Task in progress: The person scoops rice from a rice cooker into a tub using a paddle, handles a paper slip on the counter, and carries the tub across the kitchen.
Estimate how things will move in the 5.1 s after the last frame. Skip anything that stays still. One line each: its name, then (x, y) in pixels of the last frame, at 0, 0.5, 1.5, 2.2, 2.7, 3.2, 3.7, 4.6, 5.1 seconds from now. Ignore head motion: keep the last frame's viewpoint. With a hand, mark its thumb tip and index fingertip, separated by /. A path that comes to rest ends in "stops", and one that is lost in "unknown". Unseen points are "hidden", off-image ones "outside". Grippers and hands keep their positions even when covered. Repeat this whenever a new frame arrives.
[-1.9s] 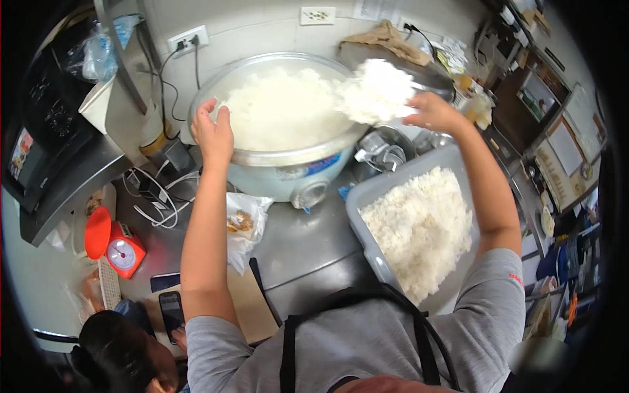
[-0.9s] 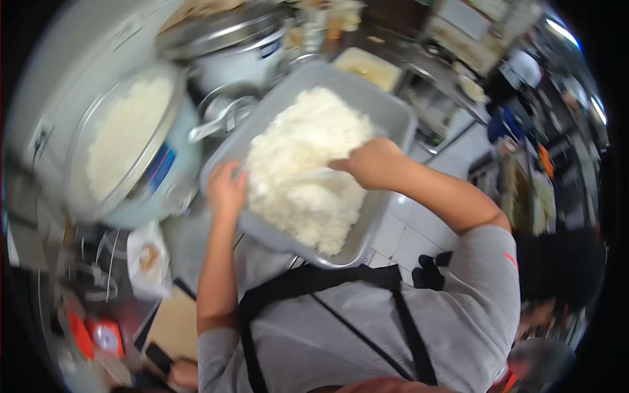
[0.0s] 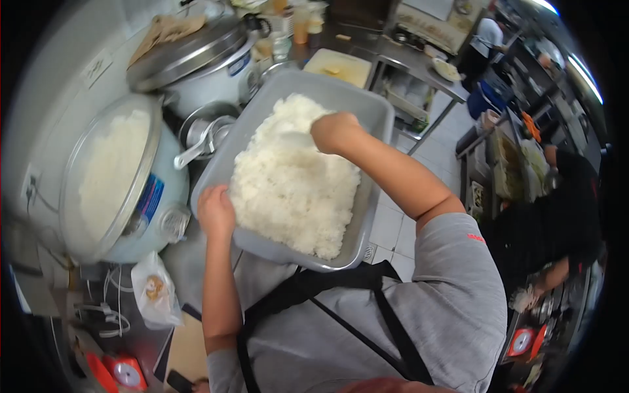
white plastic rice paddle: (303, 140) (273, 134) (131, 103) (138, 133) (127, 160) (119, 172) (116, 198) (275, 111) (117, 204)
left hand: (221, 193)/(223, 187) (232, 189)/(227, 183) (137, 218)/(126, 206) (63, 229)/(57, 228) unknown
right hand: (320, 147)/(319, 144) (305, 141)/(290, 132) (154, 89)/(145, 86) (140, 124)/(143, 119) (133, 148)/(132, 143) (128, 168)/(128, 162) (119, 204)/(117, 199) (301, 99)/(289, 94) (121, 186)/(124, 184)

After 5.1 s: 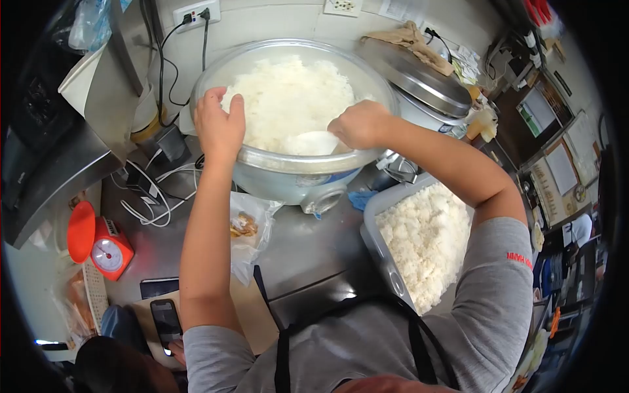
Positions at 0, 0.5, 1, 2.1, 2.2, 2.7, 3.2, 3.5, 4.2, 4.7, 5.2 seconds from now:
white plastic rice paddle: (319, 142) (307, 129) (472, 158) (278, 119) (271, 125) (324, 119) (469, 192) (481, 224) (475, 253) (449, 236) (463, 227)
left hand: (238, 97)/(223, 91) (229, 96)/(215, 89) (237, 96)/(222, 93) (233, 94)/(223, 90) (233, 95)/(222, 90) (231, 96)/(220, 92) (226, 93)/(215, 91) (398, 199)/(397, 192) (386, 238)/(375, 217) (387, 240)/(377, 220) (391, 261)/(376, 246)
right hand: (347, 137)/(343, 136) (317, 129)/(319, 134) (480, 165)/(482, 175) (288, 121)/(293, 119) (282, 128)/(289, 125) (334, 122)/(337, 127) (479, 200)/(473, 194) (495, 249)/(485, 231) (493, 241)/(492, 232) (473, 202)/(466, 199) (459, 227)/(461, 225)

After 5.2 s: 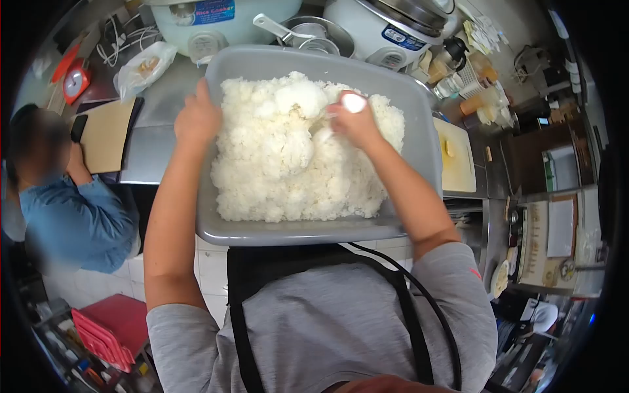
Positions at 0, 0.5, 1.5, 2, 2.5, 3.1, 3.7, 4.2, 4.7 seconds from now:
white plastic rice paddle: (336, 112) (342, 131) (278, 87) (238, 72) (271, 151) (286, 126) (356, 127) (332, 144) (362, 149)
gray plastic tub: (316, 147) (312, 145) (310, 144) (303, 141) (312, 143) (309, 147) (310, 144) (320, 148) (320, 148)
left hand: (212, 107)/(201, 81) (211, 105)/(200, 83) (210, 106)/(200, 86) (209, 103)/(201, 86) (212, 102)/(202, 82) (214, 102)/(203, 80) (212, 94)/(209, 79) (222, 82)/(222, 70) (201, 76)/(203, 77)
right hand: (326, 107)/(334, 110) (326, 135)/(337, 137) (263, 68)/(270, 68) (227, 63)/(234, 64) (258, 171)/(274, 162) (265, 109)/(278, 101) (388, 90)/(384, 89) (355, 157)/(372, 148) (384, 180)/(382, 176)

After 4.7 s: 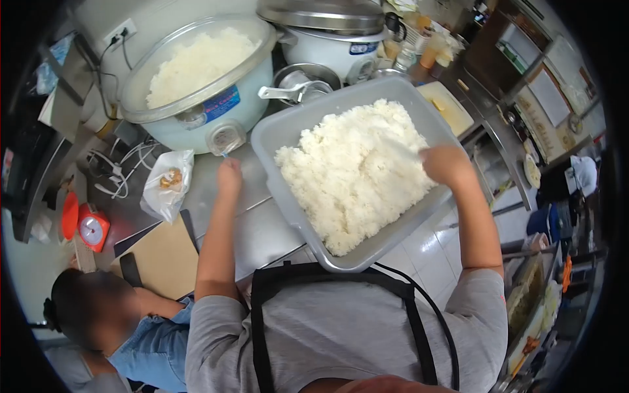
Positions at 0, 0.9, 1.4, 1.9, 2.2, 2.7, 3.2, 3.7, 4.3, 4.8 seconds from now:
white plastic rice paddle: (407, 152) (230, 24) (197, 50) (174, 73) (167, 99) (200, 65) (379, 119) (237, 25) (217, 76) (195, 88)
left hand: (235, 164)/(236, 164) (133, 82)/(131, 76) (128, 86)/(125, 80) (125, 86)/(123, 81) (125, 87)/(123, 82) (125, 88)/(123, 83) (130, 86)/(126, 82) stops
right hand: (433, 163)/(427, 161) (249, 15)/(240, 12) (202, 50)/(206, 43) (183, 71)/(182, 65) (178, 95)/(174, 93) (204, 74)/(211, 71) (398, 122)/(386, 113) (260, 15)/(252, 13) (221, 72)/(227, 69) (202, 81)/(207, 79)

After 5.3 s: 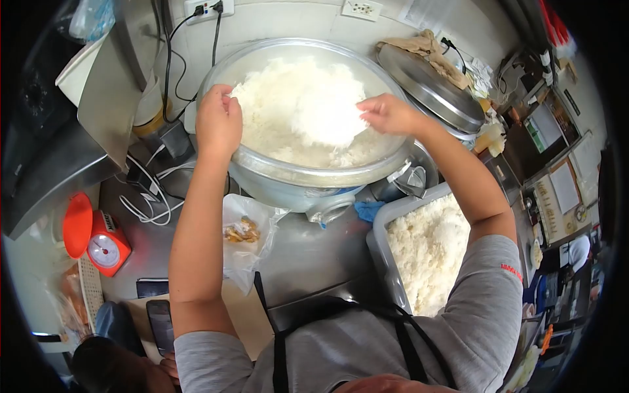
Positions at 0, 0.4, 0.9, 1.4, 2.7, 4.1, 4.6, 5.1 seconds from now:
white plastic rice paddle: (352, 113) (470, 203) (445, 242) (421, 258) (411, 293) (515, 310) (527, 294) (537, 272)
gray plastic tub: (430, 252) (430, 252) (430, 252) (430, 252) (440, 261) (525, 318) (536, 300) (547, 274)
left hand: (233, 100)/(229, 92) (230, 97)/(227, 89) (333, 169)/(329, 151) (408, 264)/(412, 258) (403, 264)/(394, 251) (545, 283)/(545, 280) (555, 271)/(555, 268) (563, 250)/(563, 248)
right hand: (361, 118)/(353, 112) (488, 217)/(482, 204) (473, 276)/(470, 259) (455, 290)/(452, 281) (496, 257)/(497, 257) (525, 353)/(522, 357) (535, 332)/(532, 335) (549, 302)/(546, 304)

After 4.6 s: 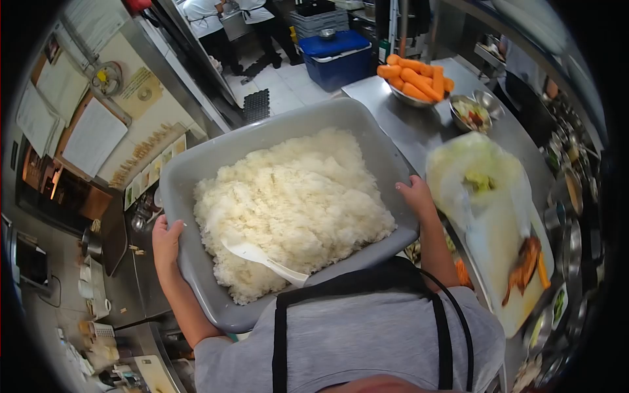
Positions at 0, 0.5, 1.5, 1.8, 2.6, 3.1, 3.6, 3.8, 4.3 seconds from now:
white plastic rice paddle: (265, 261) (235, 177) (271, 100) (284, 81) (327, 55) (322, 53) (315, 49) stops
gray plastic tub: (290, 211) (247, 122) (289, 79) (301, 71) (345, 72) (341, 68) (332, 60) (331, 57) (331, 55)
small steel bowl: (327, 34) (327, 34) (327, 34) (327, 34) (317, 42) (304, 37) (329, 46) (346, 49) (346, 51)
left hand: (179, 221)/(176, 216) (159, 123)/(158, 122) (234, 60)/(233, 62) (260, 48)/(259, 49) (312, 53)/(316, 59) (298, 46)/(300, 48) (323, 47)/(324, 51) (336, 47)/(337, 51) (314, 56)/(311, 55)
right hand: (397, 185)/(406, 180) (330, 85)/(337, 87) (346, 60)/(350, 63) (353, 65)/(356, 69) (381, 79)/(384, 83) (369, 80)/(369, 85) (351, 71)/(351, 77) (349, 67)/(349, 73) (347, 63)/(352, 69)

